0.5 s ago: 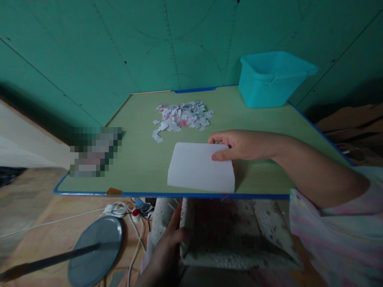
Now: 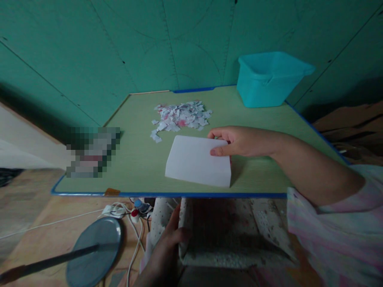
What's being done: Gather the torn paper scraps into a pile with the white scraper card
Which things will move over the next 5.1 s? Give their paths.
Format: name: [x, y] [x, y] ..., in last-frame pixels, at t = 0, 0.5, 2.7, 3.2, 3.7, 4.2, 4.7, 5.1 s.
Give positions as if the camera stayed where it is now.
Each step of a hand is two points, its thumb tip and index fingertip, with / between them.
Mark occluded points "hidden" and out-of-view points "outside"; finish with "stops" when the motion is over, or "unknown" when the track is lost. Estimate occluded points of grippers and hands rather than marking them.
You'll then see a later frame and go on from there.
white scraper card: [199, 161] [201, 144] [204, 107] [200, 108] [199, 114] [204, 120] [206, 120] [208, 120]
stained white bin: hidden [229, 235] hidden [200, 229] [200, 230] [201, 232] [201, 235] [200, 236]
pink paper scrap: [181, 124] [181, 124] [181, 124] [182, 124] [181, 133] [181, 142] [182, 152] [182, 152]
right hand: [210, 156]/[209, 149] [212, 136]/[211, 131] [211, 99]/[212, 99] [208, 102]/[206, 102] [205, 108]/[204, 107] [208, 106]/[208, 105] [210, 108]/[210, 107] [211, 108]/[211, 105]

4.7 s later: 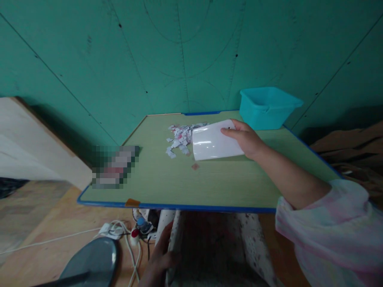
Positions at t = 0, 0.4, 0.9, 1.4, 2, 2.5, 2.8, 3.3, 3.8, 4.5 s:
white scraper card: [216, 140] [218, 140] [216, 151] [215, 158] [216, 139] [213, 143] [207, 157] [190, 154] [196, 169] [208, 154]
pink paper scrap: [195, 167] [195, 167] [194, 174] [202, 190] stops
pink paper scrap: hidden hidden hidden hidden [195, 175] [195, 175] [194, 184] [195, 189] stops
pink paper scrap: hidden hidden hidden hidden [194, 158] [196, 161] [194, 181] [194, 187] [194, 187] hidden
pink paper scrap: hidden hidden hidden hidden hidden [177, 173] [177, 173] [177, 173] [184, 179] [195, 189]
right hand: [220, 131]/[219, 130] [221, 131]/[220, 129] [217, 139]/[216, 137] [217, 142]/[215, 140] [223, 132]/[223, 129] [219, 135]/[219, 131] [214, 148]/[210, 141] [201, 152]/[198, 147] [216, 164]/[205, 166] [217, 146]/[216, 141]

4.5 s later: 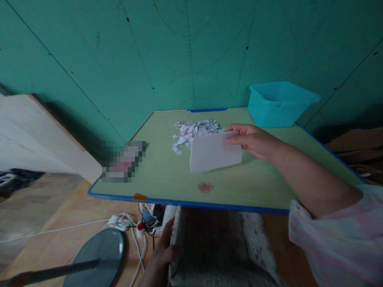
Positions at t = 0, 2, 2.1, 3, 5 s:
white scraper card: [215, 151] [211, 168] [211, 171] [208, 177] [205, 185]
stained white bin: [215, 247] hidden [222, 249] [224, 250] [215, 245]
pink paper scrap: [209, 188] [209, 188] [209, 188] [212, 199] [210, 207]
pink paper scrap: [203, 187] [203, 187] [203, 187] [208, 199] [209, 201]
pink paper scrap: [202, 186] [203, 195] [203, 195] [205, 200] [207, 202]
right hand: [225, 143]/[224, 138] [220, 162]/[222, 160] [219, 164]/[222, 162] [216, 170]/[220, 168] [214, 177]/[215, 172]

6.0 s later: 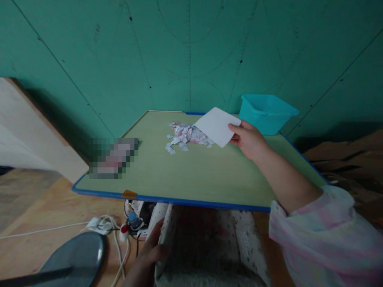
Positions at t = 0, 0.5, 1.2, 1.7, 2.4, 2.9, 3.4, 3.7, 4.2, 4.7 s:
white scraper card: [218, 127] [213, 134] [217, 136] [220, 137] [219, 136] [221, 138] [221, 137] [222, 140] [219, 153] [215, 158]
stained white bin: [203, 248] [201, 240] [204, 242] [204, 242] stops
pale pink paper scrap: hidden hidden hidden [200, 153] [199, 153] [198, 162] [198, 162] [198, 162] [195, 177] [194, 184]
right hand: [227, 125]/[228, 124] [222, 132]/[222, 132] [224, 130]/[226, 133] [228, 128]/[228, 130] [228, 128]/[227, 130] [230, 129]/[230, 129] [232, 127]/[233, 130] [233, 129]/[234, 132] [227, 138]/[228, 138] [222, 143]/[222, 142]

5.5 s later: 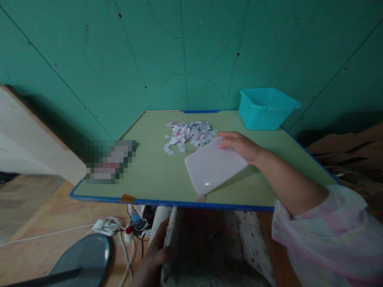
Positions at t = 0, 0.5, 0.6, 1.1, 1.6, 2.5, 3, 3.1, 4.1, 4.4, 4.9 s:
white scraper card: [215, 166] [215, 139] [214, 138] [212, 141] [212, 142] [210, 147] [208, 149] [204, 144] [203, 143] [218, 135] [205, 146]
pink paper scrap: hidden hidden hidden hidden hidden [180, 161] [180, 161] [180, 161] [189, 192] stops
pink paper scrap: hidden hidden hidden hidden hidden hidden hidden hidden hidden [192, 154] [190, 170]
right hand: [221, 146]/[219, 144] [227, 130]/[226, 129] [226, 130]/[225, 129] [222, 132]/[223, 132] [221, 134]/[221, 132] [218, 137]/[218, 135] [216, 138]/[215, 137] [215, 137]/[214, 136] [217, 136]/[216, 134] [228, 129]/[229, 127] [218, 141]/[216, 138]

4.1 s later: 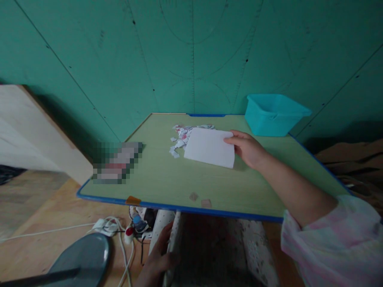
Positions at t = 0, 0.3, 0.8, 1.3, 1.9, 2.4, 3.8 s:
white scraper card: [209, 147] [225, 140] [212, 151] [214, 165] [212, 170] [206, 178] [202, 180]
pink paper scrap: [194, 197] [194, 196] [194, 196] [194, 196] [198, 203] stops
pink paper scrap: hidden [197, 158] [196, 174] [197, 191] [200, 199] [201, 201] [204, 203]
right hand: [224, 141]/[223, 138] [236, 133]/[236, 132] [225, 146]/[223, 142] [224, 156]/[221, 152] [223, 159]/[219, 157] [220, 174]/[220, 171] [215, 174]/[215, 173]

